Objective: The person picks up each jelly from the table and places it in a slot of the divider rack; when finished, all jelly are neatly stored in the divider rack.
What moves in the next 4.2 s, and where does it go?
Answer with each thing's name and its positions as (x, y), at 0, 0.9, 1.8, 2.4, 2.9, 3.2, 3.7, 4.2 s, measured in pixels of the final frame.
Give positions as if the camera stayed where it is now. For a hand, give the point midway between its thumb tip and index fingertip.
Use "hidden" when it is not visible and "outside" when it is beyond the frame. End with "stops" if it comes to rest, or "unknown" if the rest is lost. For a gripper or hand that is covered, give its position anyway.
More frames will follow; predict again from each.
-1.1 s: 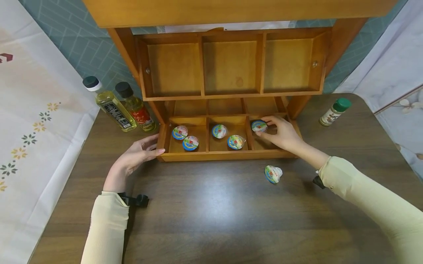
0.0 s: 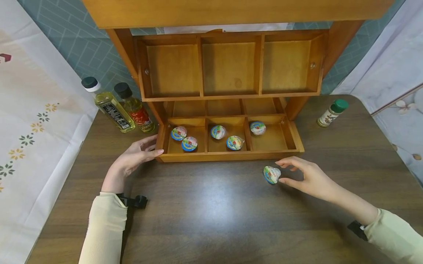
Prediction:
small jelly cup with colorful lid: (272, 175) (271, 174) (278, 174) (277, 151) (272, 137) (272, 137) (270, 139) (271, 140)
right hand: (278, 173) (268, 176) (276, 176) (276, 153) (271, 138) stops

